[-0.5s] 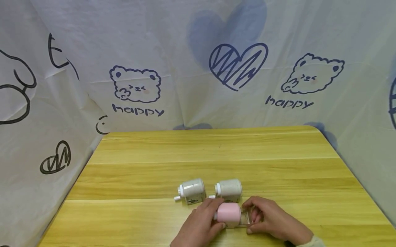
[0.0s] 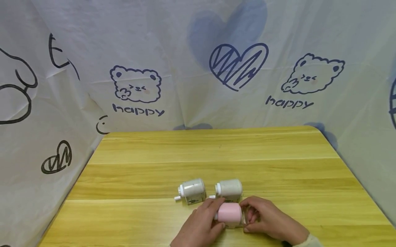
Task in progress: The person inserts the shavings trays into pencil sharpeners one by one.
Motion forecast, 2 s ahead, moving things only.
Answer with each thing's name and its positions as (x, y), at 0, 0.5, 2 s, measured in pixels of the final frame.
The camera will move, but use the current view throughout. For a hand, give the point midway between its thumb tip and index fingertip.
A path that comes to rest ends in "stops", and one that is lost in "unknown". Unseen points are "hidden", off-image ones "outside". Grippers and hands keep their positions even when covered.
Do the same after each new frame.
pink pencil sharpener: (230, 214) (230, 215) (271, 192)
right hand: (238, 214) (234, 214) (266, 192)

